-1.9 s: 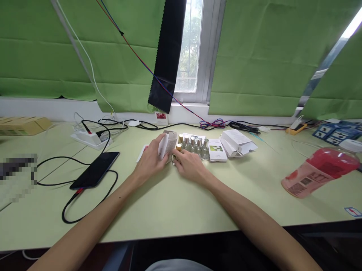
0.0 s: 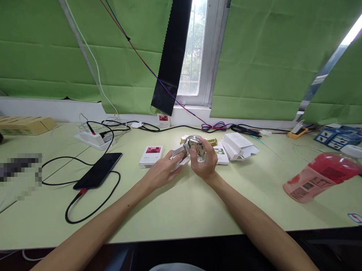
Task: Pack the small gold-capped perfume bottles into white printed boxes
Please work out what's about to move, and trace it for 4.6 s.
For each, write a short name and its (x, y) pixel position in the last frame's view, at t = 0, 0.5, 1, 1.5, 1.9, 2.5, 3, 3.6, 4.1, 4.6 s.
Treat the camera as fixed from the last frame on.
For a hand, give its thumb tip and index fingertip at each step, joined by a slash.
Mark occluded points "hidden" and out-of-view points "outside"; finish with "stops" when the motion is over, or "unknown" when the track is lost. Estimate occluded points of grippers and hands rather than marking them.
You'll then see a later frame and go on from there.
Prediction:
white box with yellow flower print: (178, 156) (177, 156) (178, 160) (178, 163) (178, 164) (178, 163) (176, 163) (173, 164) stops
gold-capped glass perfume bottle: (196, 147) (194, 148) (193, 148) (191, 150) (191, 151) (190, 153) (190, 154) (187, 155) stops
left hand: (180, 167)/(185, 155) (178, 166)/(175, 157) (177, 167)/(178, 159) (178, 169)/(182, 161) (181, 171)/(184, 161) (185, 170)/(183, 153) (186, 172)/(179, 148) (184, 172)/(179, 151) (186, 170)/(178, 152) (185, 168)/(179, 152)
right hand: (193, 149)/(197, 137) (192, 148)/(194, 139) (192, 147)/(193, 141) (190, 148)/(190, 142) (189, 150)/(188, 144) (186, 153)/(185, 146) (186, 157)/(184, 148) (184, 159)/(180, 149) stops

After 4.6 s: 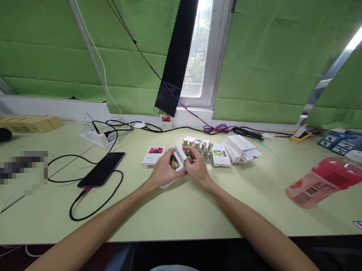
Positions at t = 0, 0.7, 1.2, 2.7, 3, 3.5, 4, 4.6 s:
left hand: (187, 169)/(181, 153) (188, 170)/(181, 154) (188, 170)/(181, 155) (189, 171)/(183, 157) (188, 171)/(183, 157) stops
right hand: (186, 159)/(182, 150) (185, 159)/(186, 142) (185, 160)/(186, 149) (185, 160)/(185, 152) (185, 160)/(185, 153) (184, 159)/(184, 154) (184, 159)/(183, 155) (184, 161)/(182, 156)

